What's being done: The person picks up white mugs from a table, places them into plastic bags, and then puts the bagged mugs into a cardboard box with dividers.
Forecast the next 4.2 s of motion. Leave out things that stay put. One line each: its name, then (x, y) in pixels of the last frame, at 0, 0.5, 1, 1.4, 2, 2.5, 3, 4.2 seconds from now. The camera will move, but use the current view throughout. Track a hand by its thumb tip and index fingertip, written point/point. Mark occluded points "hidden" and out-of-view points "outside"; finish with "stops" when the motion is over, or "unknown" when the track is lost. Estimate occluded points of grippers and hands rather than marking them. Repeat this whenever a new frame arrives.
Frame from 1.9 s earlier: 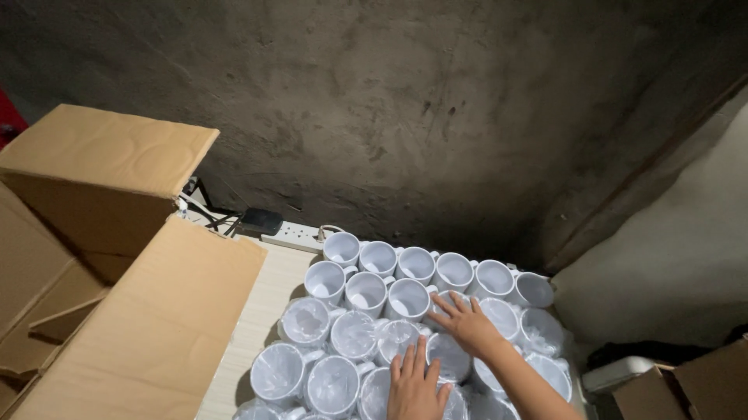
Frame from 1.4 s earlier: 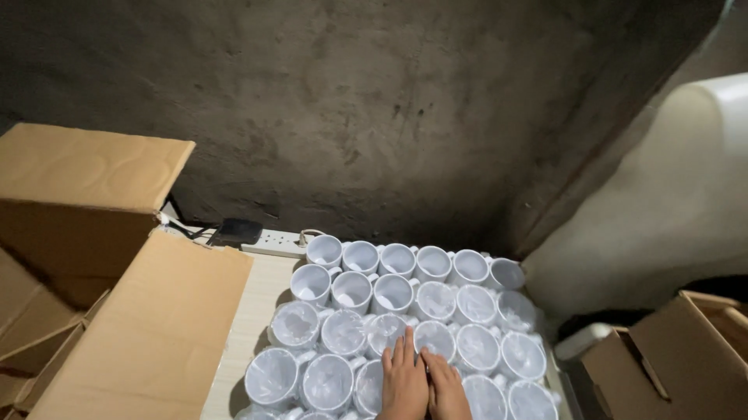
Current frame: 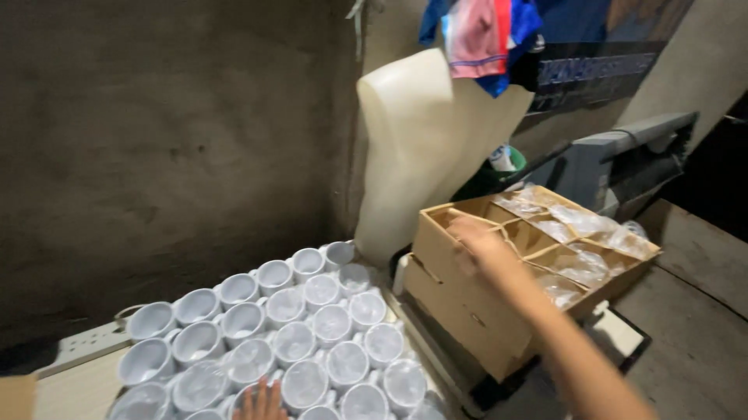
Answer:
clear plastic bag: (556, 291) (556, 291) (574, 268) (559, 275) (549, 260) (368, 320) (284, 400) (262, 410)
left hand: (281, 396)/(273, 371) (331, 356)/(321, 337) (579, 269)/(576, 267) (562, 284)/(559, 282) (526, 225)/(530, 222) (320, 281)/(329, 276) (214, 413)/(222, 403) outside
right hand: (459, 253)/(451, 240) (561, 254)/(559, 242) (583, 259)/(573, 251) (569, 270)/(554, 254) (559, 242)/(541, 218) (392, 306)/(386, 300) (331, 343)/(328, 347) (293, 397)/(302, 363)

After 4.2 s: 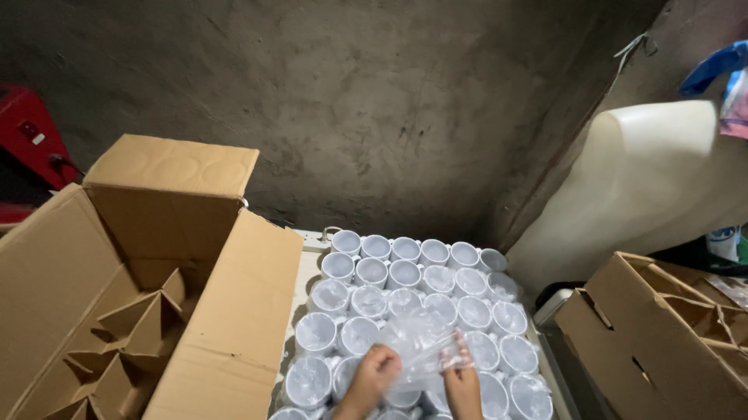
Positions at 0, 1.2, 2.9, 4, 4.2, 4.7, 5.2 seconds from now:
white mug: (403, 274) (403, 274) (406, 266) (423, 320) (431, 324) (440, 326) (434, 324)
clear plastic bag: (418, 348) (434, 343) (409, 338) (414, 359) (417, 356) (420, 349) (417, 348)
left hand: (399, 365)/(396, 364) (416, 349)/(400, 319) (409, 355)/(405, 337) (408, 351)/(398, 330) (407, 352)/(401, 331) stops
right hand: (443, 354)/(456, 332) (458, 364)/(462, 338) (396, 280)/(411, 247) (437, 313)/(454, 295) (438, 320)/(463, 302) (433, 323)/(466, 302) (416, 323)/(451, 298)

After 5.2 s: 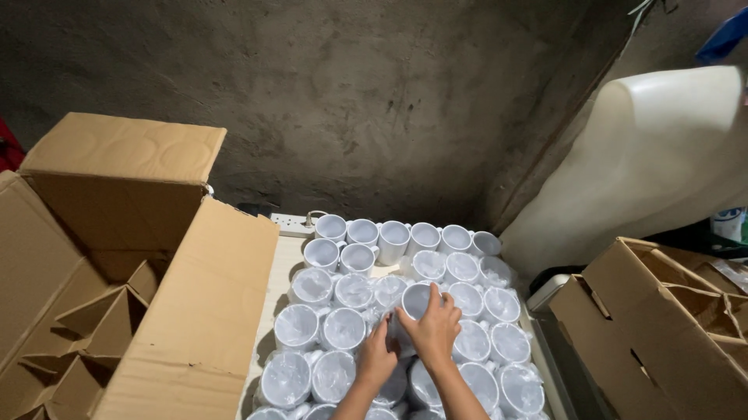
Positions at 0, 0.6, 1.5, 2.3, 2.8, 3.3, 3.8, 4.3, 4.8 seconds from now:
white mug: (416, 313) (416, 311) (427, 327) (418, 316) (416, 315) (415, 317) (419, 325) (414, 318) (414, 313)
clear plastic bag: (402, 334) (403, 330) (435, 330) (431, 313) (421, 312) (414, 318) (416, 326) (415, 321) (417, 314)
left hand: (392, 343)/(386, 313) (386, 330)/(381, 310) (445, 330)/(429, 284) (425, 338)/(430, 297) (422, 329)/(427, 305) (416, 349)/(414, 348) (415, 381)/(415, 343) (420, 336)/(414, 334) (423, 326)/(420, 322)
right hand: (397, 312)/(434, 285) (393, 318)/(429, 281) (446, 312)/(473, 304) (450, 284)/(444, 293) (434, 294)/(427, 297) (414, 307)/(411, 317) (401, 314)/(410, 337) (425, 313)/(429, 307) (429, 316)/(427, 303)

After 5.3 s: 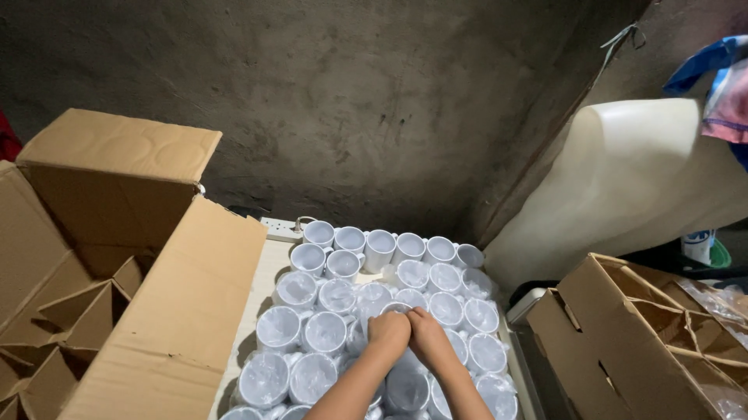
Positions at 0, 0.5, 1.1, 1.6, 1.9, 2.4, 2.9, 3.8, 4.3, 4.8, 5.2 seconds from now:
white mug: (397, 317) (399, 320) (399, 322) (399, 328) (406, 335) (393, 328) (397, 327) (396, 331) (380, 326) (382, 277) (369, 238)
clear plastic bag: (400, 318) (399, 320) (399, 322) (399, 328) (404, 330) (390, 326) (395, 325) (396, 331) (376, 324) (377, 277) (366, 238)
left hand: (401, 332)/(402, 331) (405, 312)/(408, 293) (404, 318)/(406, 305) (405, 315)/(406, 312) (402, 307)/(400, 302) (383, 306)/(379, 304) (389, 314)/(374, 299) (386, 314)/(387, 306) (358, 337)/(350, 313) (364, 352)/(354, 320) (367, 349)/(357, 324)
right hand: (407, 331)/(403, 319) (401, 329)/(402, 314) (402, 331)/(400, 316) (407, 333)/(403, 323) (417, 325)/(419, 309) (382, 349)/(391, 342) (381, 352)/(395, 321) (386, 354)/(400, 303) (385, 358)/(388, 302) (400, 318)/(391, 262) (393, 277)/(376, 236)

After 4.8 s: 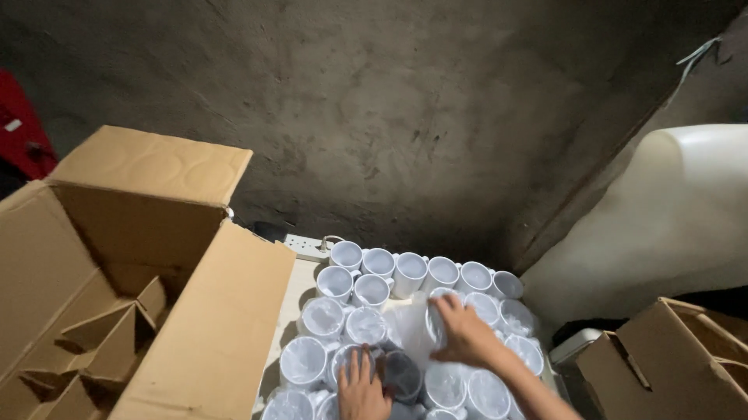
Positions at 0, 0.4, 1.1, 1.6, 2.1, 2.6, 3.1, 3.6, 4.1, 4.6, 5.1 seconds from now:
white mug: (423, 327) (409, 285) (413, 292) stops
white mug: (370, 292) (370, 292) (370, 292) (370, 292) (370, 292) (370, 292) (374, 288) (379, 278) (418, 321) (434, 365) (433, 365)
clear plastic bag: (417, 327) (406, 285) (411, 293) stops
left hand: (390, 389)/(381, 353) (392, 386)/(383, 356) (386, 368)/(388, 355) (392, 369)/(391, 356) (392, 365)/(391, 354) (391, 366)/(390, 353) (388, 371)/(384, 364) (397, 390)/(389, 358) (387, 386)/(380, 357) stops
right hand: (435, 362)/(426, 298) (426, 312)/(409, 266) (426, 316)/(401, 281) (426, 318)/(398, 287) (427, 318)/(399, 287) (411, 305)/(395, 278) (362, 305)/(376, 268) (368, 290)/(377, 255) (410, 327)/(427, 292) (413, 369)/(437, 334) (410, 366)/(437, 337)

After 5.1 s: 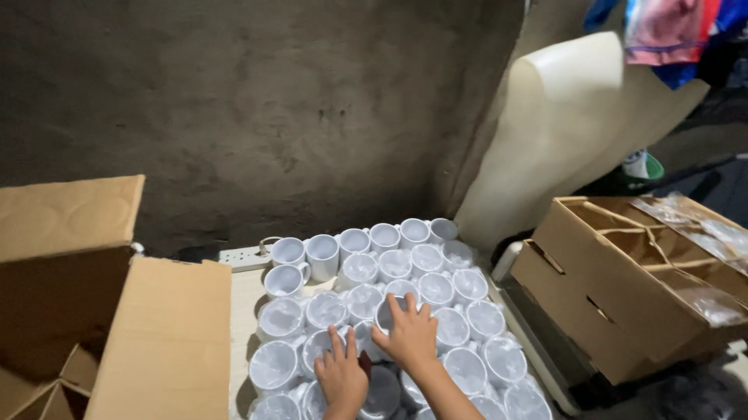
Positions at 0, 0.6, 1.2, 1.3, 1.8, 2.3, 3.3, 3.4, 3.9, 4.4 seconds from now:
clear plastic bag: (713, 307) (713, 307) (713, 307) (715, 302) (716, 309) outside (451, 313) (423, 312) (354, 331) (348, 350)
left hand: (362, 357)/(349, 326) (359, 358)/(349, 330) (353, 300)/(345, 287) (413, 276)/(409, 256) (716, 310)/(701, 303) (723, 251)/(729, 246) (467, 373)/(483, 359) (457, 385)/(464, 366) (316, 364)/(319, 359) (307, 367)/(302, 366)
right hand: (374, 329)/(391, 295) (379, 335)/(397, 293) (678, 268)/(691, 259) (700, 282)/(712, 281) (703, 294)/(695, 297) outside (470, 302)/(451, 304) (436, 313)/(426, 316) (396, 337)/(387, 339) (392, 367)/(389, 330)

